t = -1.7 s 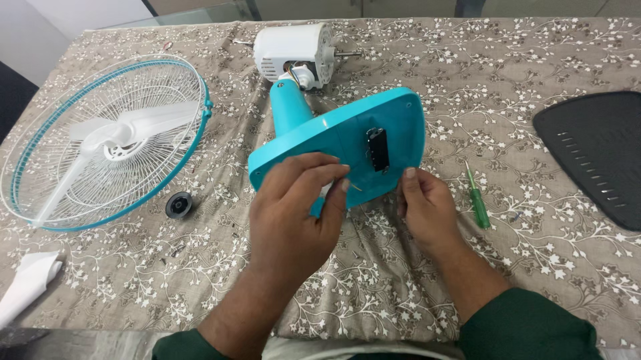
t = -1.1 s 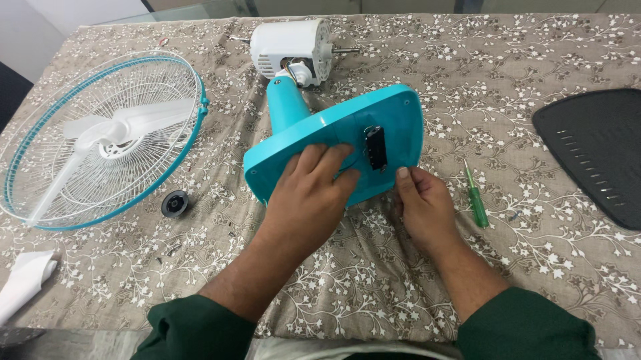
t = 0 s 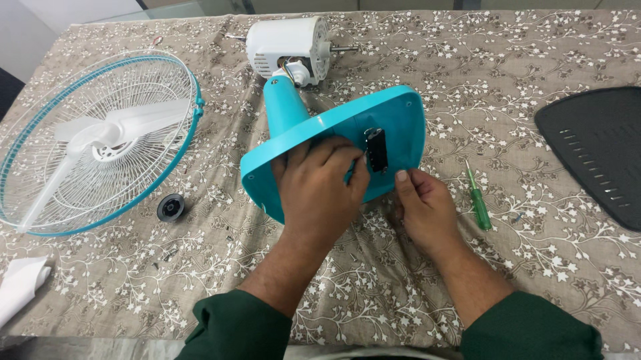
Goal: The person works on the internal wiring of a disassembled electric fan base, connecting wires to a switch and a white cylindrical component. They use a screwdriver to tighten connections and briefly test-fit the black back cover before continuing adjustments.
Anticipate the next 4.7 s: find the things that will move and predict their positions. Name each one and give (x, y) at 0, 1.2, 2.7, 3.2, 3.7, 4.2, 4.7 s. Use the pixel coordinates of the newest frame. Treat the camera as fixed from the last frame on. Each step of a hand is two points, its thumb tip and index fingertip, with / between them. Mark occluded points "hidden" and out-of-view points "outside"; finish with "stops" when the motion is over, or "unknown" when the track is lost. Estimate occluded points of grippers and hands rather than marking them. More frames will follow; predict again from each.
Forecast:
left hand: (361, 159)/(355, 158) (356, 161)/(354, 162) (364, 154)/(360, 146) (363, 154)/(358, 157) (365, 157)/(362, 145) (361, 158)/(364, 137) (360, 158)/(361, 142)
right hand: (400, 174)/(396, 196) (399, 174)/(395, 195) (399, 175)/(395, 195) (398, 174)/(395, 196) (399, 174)/(392, 192) (398, 175)/(391, 192) (383, 166)/(399, 147)

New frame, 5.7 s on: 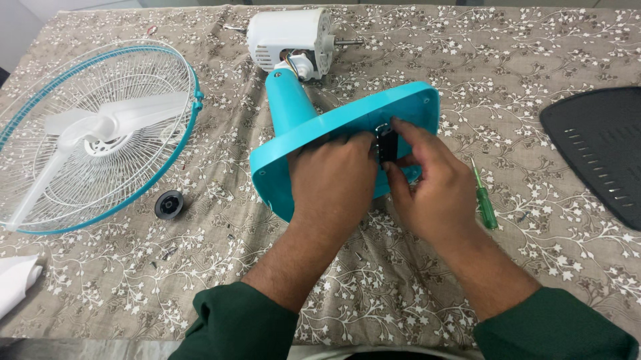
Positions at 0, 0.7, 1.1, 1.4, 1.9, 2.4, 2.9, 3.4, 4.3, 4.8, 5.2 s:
red wire: hidden hidden hidden hidden hidden hidden (336, 192) (337, 191) (361, 186) stops
white wire: hidden hidden hidden hidden hidden hidden (337, 205) (334, 200) (340, 204) (348, 185) (348, 185)
left hand: (367, 154)/(364, 158) (369, 151)/(372, 141) (368, 154)/(370, 147) (361, 154)/(372, 138) (370, 148)/(367, 150) (350, 163)/(359, 135) (318, 224)/(316, 213) (334, 219)/(339, 218) (342, 223)/(339, 214) (375, 222)/(378, 212) (379, 196)/(388, 193)
right hand: (388, 166)/(396, 120) (388, 167)/(396, 118) (388, 167)/(396, 118) (388, 168)/(396, 119) (386, 170)/(395, 120) (388, 174)/(410, 126) (347, 229)/(349, 216) (347, 240)/(347, 232) (380, 201)/(380, 206) (387, 200)/(386, 196) (390, 203)/(385, 198)

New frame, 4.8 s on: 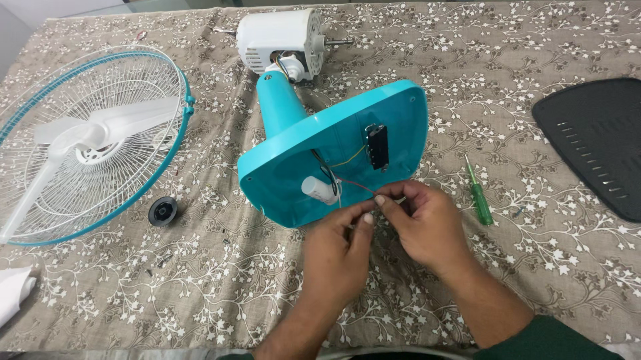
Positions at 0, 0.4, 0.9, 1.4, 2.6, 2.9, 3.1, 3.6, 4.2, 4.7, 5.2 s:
left hand: (368, 222)/(372, 211) (372, 196)/(381, 192) (369, 203)/(378, 204) (372, 203)/(380, 205) (372, 201)/(380, 208) (370, 201)/(379, 207) (370, 201)/(380, 206) (370, 202)/(378, 210) (369, 201)/(377, 211) (369, 201)/(378, 209) (381, 214)/(395, 214)
right hand: (380, 200)/(379, 195) (383, 202)/(378, 198) (391, 209)/(393, 189) (385, 209)/(388, 212) (397, 201)/(387, 213) (382, 213)/(380, 201) (378, 210)/(385, 205) (379, 194)/(387, 202) (378, 209)/(383, 201) (377, 183)/(392, 199) (441, 170)/(407, 200)

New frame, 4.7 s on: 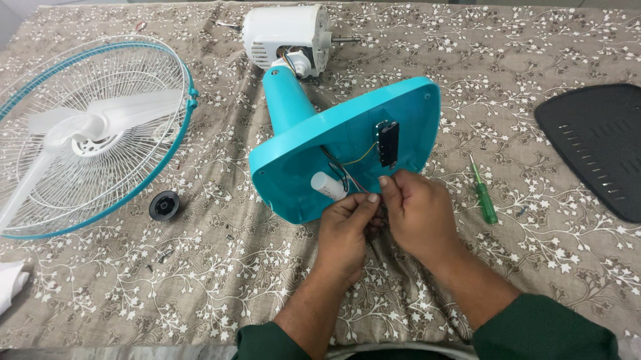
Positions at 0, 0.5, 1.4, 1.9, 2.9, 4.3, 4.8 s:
red wire: (359, 184) (363, 190) hidden hidden hidden (369, 166) (368, 168)
left hand: (373, 197)/(382, 206) (386, 210)/(398, 210) (346, 213)/(361, 199) (371, 180)/(359, 178) (377, 167)/(364, 172) (364, 177)/(359, 164) (367, 181)/(362, 167)
right hand: (382, 179)/(396, 195) (445, 167)/(409, 197) (401, 193)/(408, 213) (400, 194)/(406, 212) (397, 193)/(400, 206) (389, 160)/(378, 162) (383, 163)/(380, 171)

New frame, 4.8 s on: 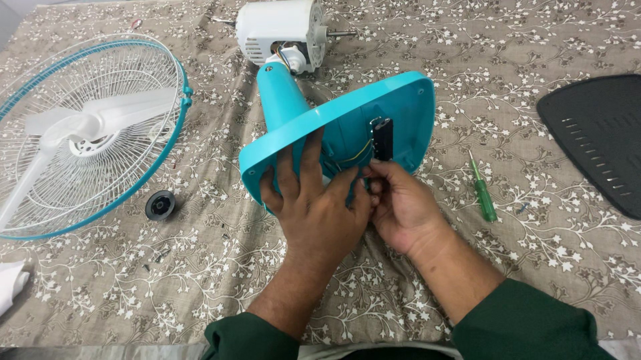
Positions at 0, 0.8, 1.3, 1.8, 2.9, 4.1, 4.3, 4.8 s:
left hand: (358, 182)/(353, 169) (357, 181)/(351, 177) (350, 186)/(346, 183) (368, 184)/(362, 181) (366, 192)/(367, 188) (360, 184)/(356, 179) (358, 182)/(355, 177) (353, 183)/(353, 175)
right hand: (377, 163)/(373, 171) (376, 164)/(369, 170) (381, 160)/(380, 166) (372, 172)/(371, 184) (378, 182)/(384, 185) (382, 173)/(377, 173) (371, 178)/(365, 173) (373, 166)/(365, 169)

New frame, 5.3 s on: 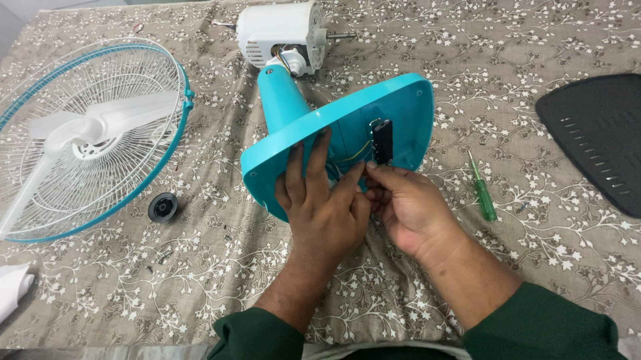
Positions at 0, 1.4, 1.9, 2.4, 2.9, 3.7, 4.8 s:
left hand: (352, 189)/(358, 165) (360, 172)/(359, 162) (363, 170)/(356, 169) (351, 172)/(351, 142) (364, 172)/(352, 108) (365, 170)/(354, 102) (369, 168)/(353, 107)
right hand: (375, 166)/(368, 171) (376, 157)/(370, 162) (378, 159)/(369, 164) (376, 160)/(369, 165) (376, 157)/(369, 165) (377, 161)/(371, 161) (379, 163)/(373, 156)

